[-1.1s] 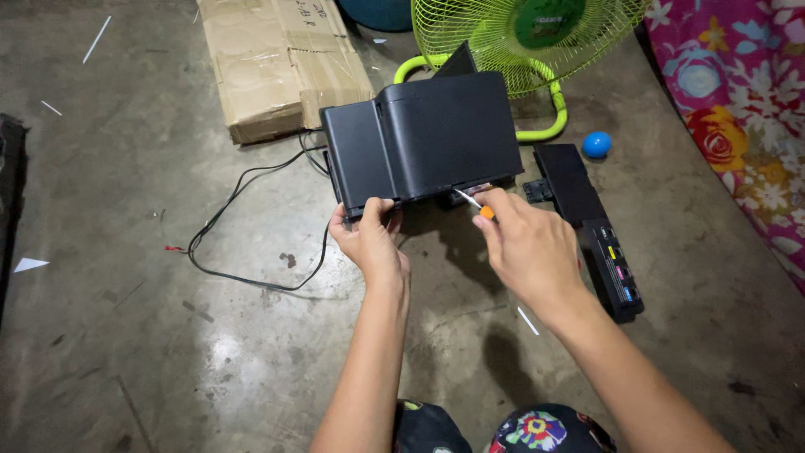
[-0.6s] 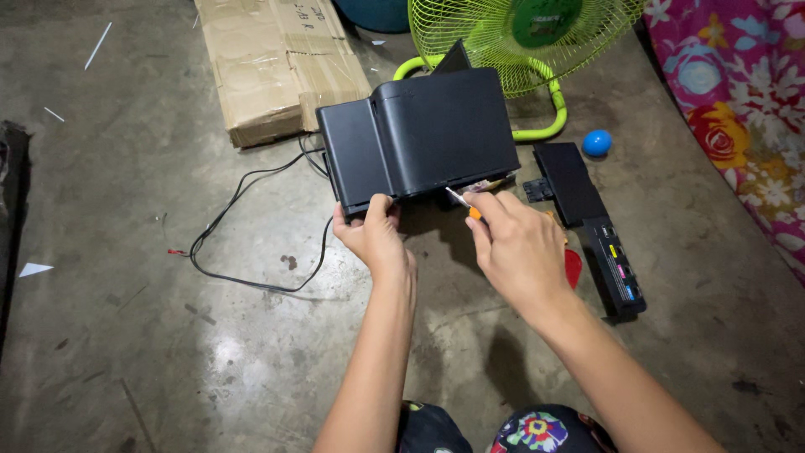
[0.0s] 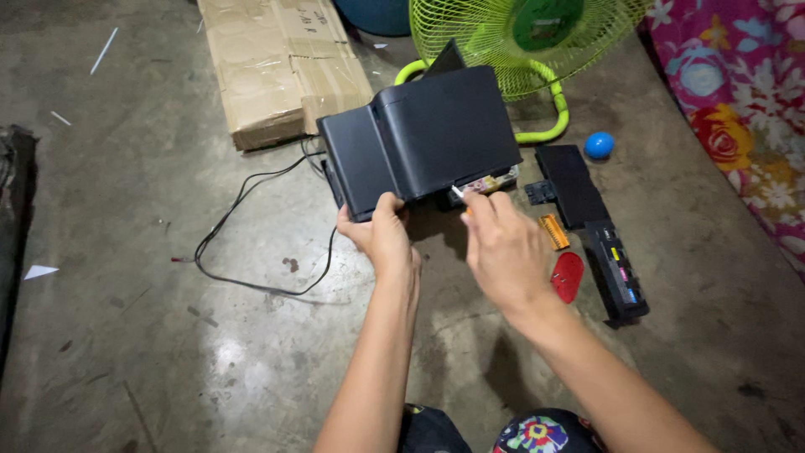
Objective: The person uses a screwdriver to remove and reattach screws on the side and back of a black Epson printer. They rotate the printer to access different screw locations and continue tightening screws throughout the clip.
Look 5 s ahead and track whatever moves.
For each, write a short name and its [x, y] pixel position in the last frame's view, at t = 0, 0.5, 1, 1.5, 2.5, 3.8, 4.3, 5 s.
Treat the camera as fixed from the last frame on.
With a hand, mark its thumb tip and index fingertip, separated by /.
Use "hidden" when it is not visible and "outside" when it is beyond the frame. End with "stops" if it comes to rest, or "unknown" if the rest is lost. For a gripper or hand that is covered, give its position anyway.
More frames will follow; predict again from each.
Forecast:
orange and black screwdriver: [469, 210] [476, 206] [480, 196] [476, 206] [465, 210] [451, 209] stops
left hand: [394, 198]/[349, 201] [390, 198]/[347, 200] [390, 198]/[346, 204] [389, 195]/[348, 201] [390, 202]/[347, 206] [413, 202]/[344, 194] [397, 200]/[348, 194] [393, 200]/[348, 195]
right hand: [468, 221]/[469, 203] [471, 216]/[465, 199] [476, 209]/[462, 195] [471, 222]/[458, 196] [467, 222]/[473, 208] [451, 225]/[446, 200] [459, 219]/[458, 206] [450, 221]/[447, 207]

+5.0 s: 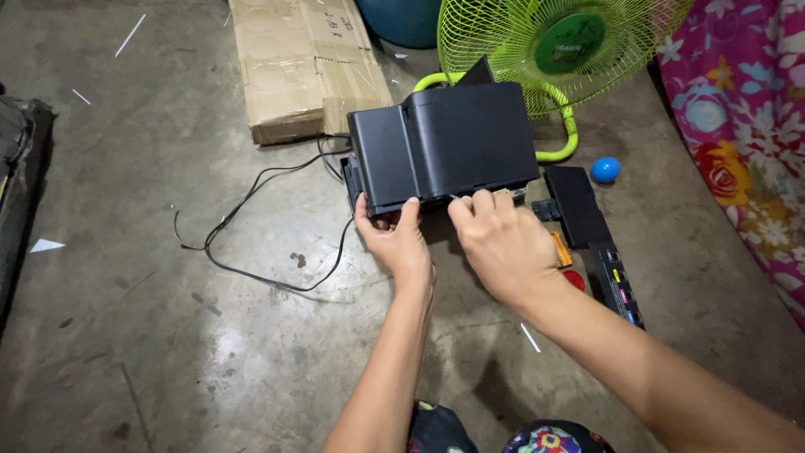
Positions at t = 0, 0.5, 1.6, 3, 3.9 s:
orange and black screwdriver: [468, 208] [450, 233] [411, 236] [412, 212] [501, 283]
left hand: [412, 200]/[368, 192] [412, 197]/[369, 191] [415, 201]/[376, 193] [394, 206]/[380, 197] [411, 200]/[373, 195]
right hand: [470, 222]/[469, 209] [442, 232]/[441, 223] [429, 202]/[416, 215] [451, 204]/[432, 195] [500, 239]/[471, 234]

